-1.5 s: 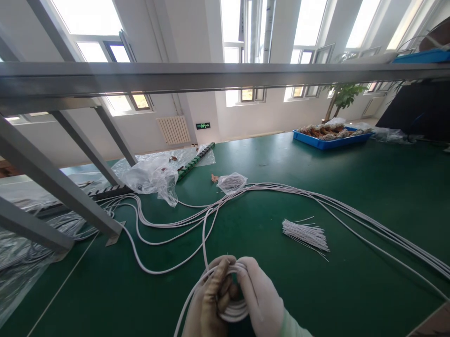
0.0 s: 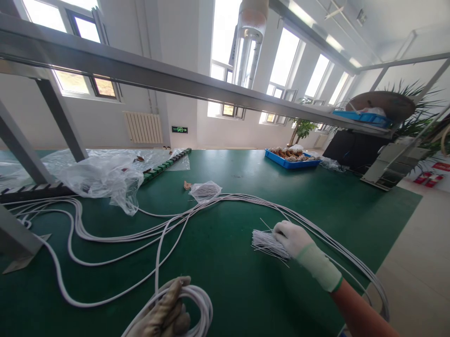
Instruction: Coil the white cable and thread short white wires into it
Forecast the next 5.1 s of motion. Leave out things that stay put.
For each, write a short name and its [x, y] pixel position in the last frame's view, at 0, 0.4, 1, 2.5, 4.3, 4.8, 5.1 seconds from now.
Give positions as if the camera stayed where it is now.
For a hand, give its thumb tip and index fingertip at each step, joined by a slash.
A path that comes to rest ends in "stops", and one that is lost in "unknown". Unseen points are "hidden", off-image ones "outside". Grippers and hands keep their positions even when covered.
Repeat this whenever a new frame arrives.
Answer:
coiled white cable: hidden hidden [184, 326] [185, 329] [191, 336] [185, 335] [186, 333]
short white tie wire: [268, 227] [216, 289] [183, 311] [189, 287] [208, 289] [199, 294] [205, 294]
right hand: [273, 234]/[272, 239] [232, 283]/[225, 287] [194, 323]/[180, 292] [188, 272]/[184, 276] [208, 293]/[217, 304] [210, 285]/[208, 285] [204, 297]/[217, 307]

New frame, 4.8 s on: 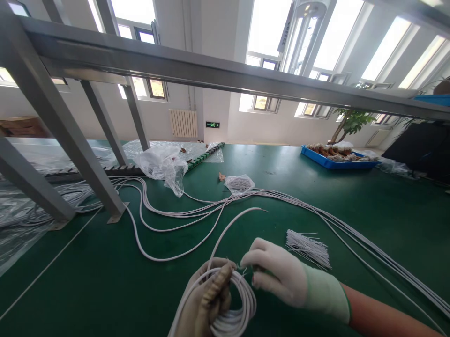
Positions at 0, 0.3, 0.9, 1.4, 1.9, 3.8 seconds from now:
coiled white cable: [233, 301] [233, 301] [234, 302] [234, 302] [228, 295] [224, 271]
short white tie wire: [244, 272] [245, 274] [242, 269] [239, 269] [238, 263] hidden
left hand: [223, 276]/[229, 264] [246, 272]/[242, 276] [240, 270]/[241, 273] [229, 267]/[232, 266] [224, 266]/[226, 263] [213, 250]/[217, 243]
right hand: [251, 267]/[248, 267] [244, 276]/[256, 289] [243, 274]/[253, 285] [242, 279]/[244, 277] [242, 267]/[237, 260] [230, 281]/[225, 266]

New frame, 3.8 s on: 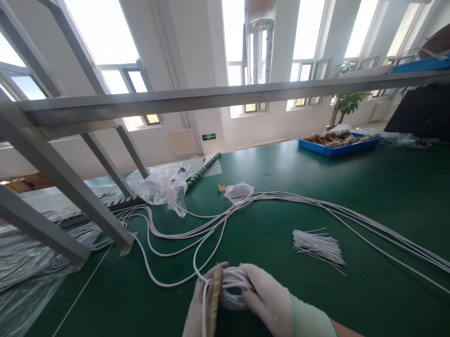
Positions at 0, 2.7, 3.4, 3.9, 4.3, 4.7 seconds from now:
coiled white cable: [232, 287] [238, 310] [243, 323] [241, 318] [246, 322] [248, 319]
short white tie wire: hidden [273, 257] [238, 280] [240, 279] [236, 276] [242, 276]
left hand: [217, 269]/[222, 259] [226, 281]/[226, 278] [226, 276]/[231, 280] [229, 270]/[226, 266] [233, 277]/[228, 284] [255, 283]/[243, 280]
right hand: [241, 297]/[234, 282] [290, 259]/[282, 261] [246, 286]/[243, 293] [238, 299]/[228, 270] [235, 289]/[227, 285] [237, 282]/[233, 278]

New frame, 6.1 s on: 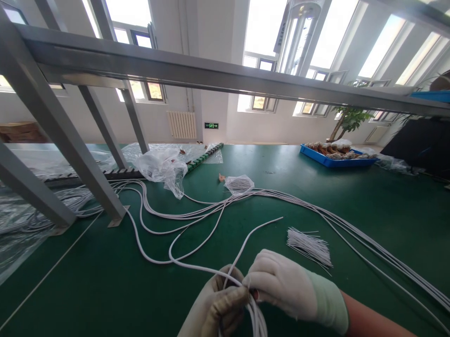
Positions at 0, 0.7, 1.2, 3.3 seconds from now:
coiled white cable: [250, 314] [252, 319] [248, 309] [246, 300]
short white tie wire: [249, 284] [250, 297] [251, 284] [246, 277]
left hand: [246, 278]/[241, 285] [252, 293]/[246, 291] [248, 276]/[250, 288] [248, 281]/[249, 293]
right hand: [253, 298]/[243, 291] [256, 311]/[263, 317] [249, 280]/[261, 297] [246, 284]/[257, 300]

